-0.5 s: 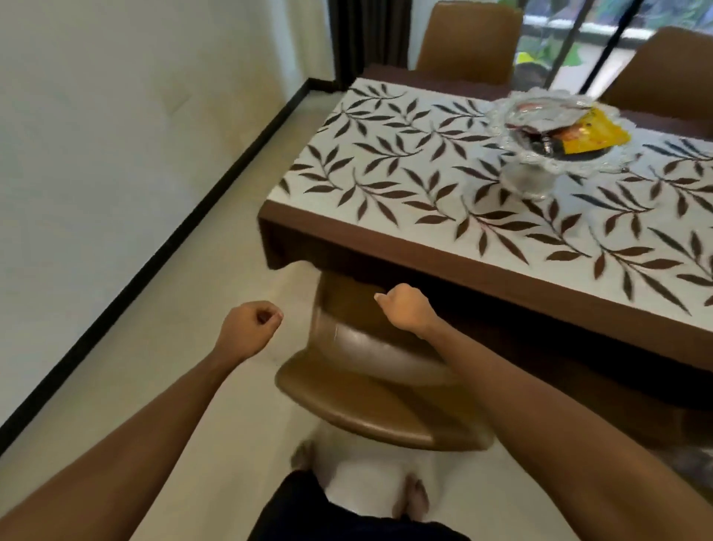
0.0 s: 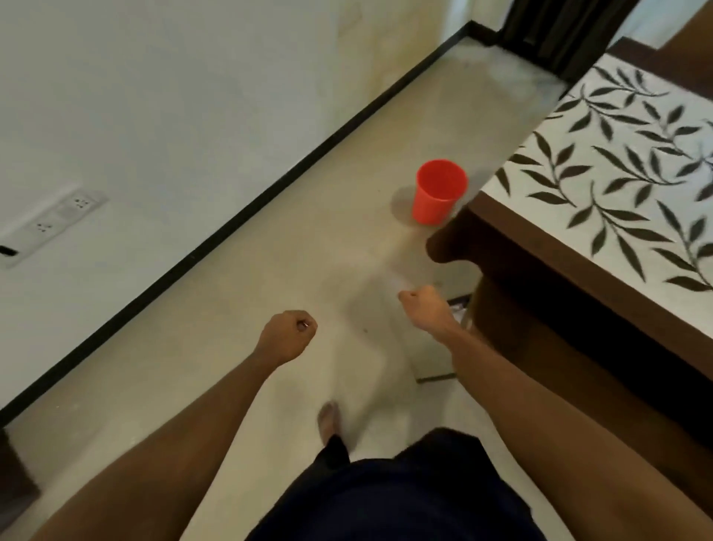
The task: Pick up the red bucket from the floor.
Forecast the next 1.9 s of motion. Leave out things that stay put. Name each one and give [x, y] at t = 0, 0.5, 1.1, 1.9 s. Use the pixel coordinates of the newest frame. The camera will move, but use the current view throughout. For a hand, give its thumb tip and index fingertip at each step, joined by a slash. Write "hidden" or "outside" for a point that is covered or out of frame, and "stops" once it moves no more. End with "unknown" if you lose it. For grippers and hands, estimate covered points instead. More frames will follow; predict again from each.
left hand: [311, 328]/[315, 333] [306, 228]/[308, 233] [425, 131]/[426, 133] [416, 178]/[417, 178]
right hand: [405, 297]/[411, 315] [374, 207]/[380, 217] [453, 155]/[455, 152] [439, 185]/[435, 187]

